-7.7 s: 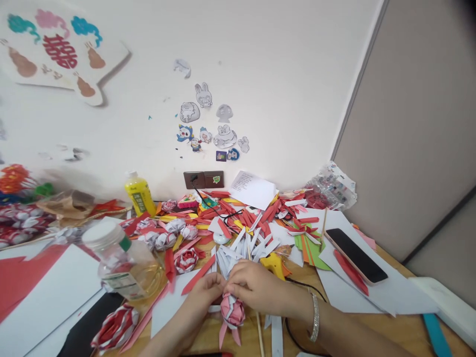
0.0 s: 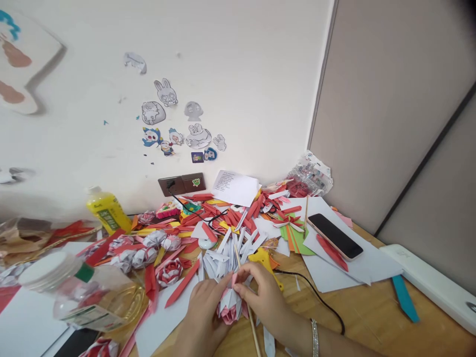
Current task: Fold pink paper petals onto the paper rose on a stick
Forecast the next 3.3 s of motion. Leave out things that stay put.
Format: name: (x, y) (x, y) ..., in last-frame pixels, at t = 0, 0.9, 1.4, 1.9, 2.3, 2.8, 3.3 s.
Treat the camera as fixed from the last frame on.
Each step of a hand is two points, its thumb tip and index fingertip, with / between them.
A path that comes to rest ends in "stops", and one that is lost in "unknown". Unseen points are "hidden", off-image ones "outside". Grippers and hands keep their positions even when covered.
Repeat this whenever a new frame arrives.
left hand: (227, 308)/(235, 276) (219, 313)/(233, 290) (222, 311)/(233, 281) (224, 312)/(233, 289) (227, 311)/(234, 294) (227, 308)/(233, 289) (224, 305)/(228, 284)
right hand: (238, 286)/(236, 282) (236, 289)/(236, 293) (237, 283)/(240, 296) (235, 288)/(237, 294) (235, 289)/(236, 308) (233, 288)/(232, 300) (230, 302)/(221, 301)

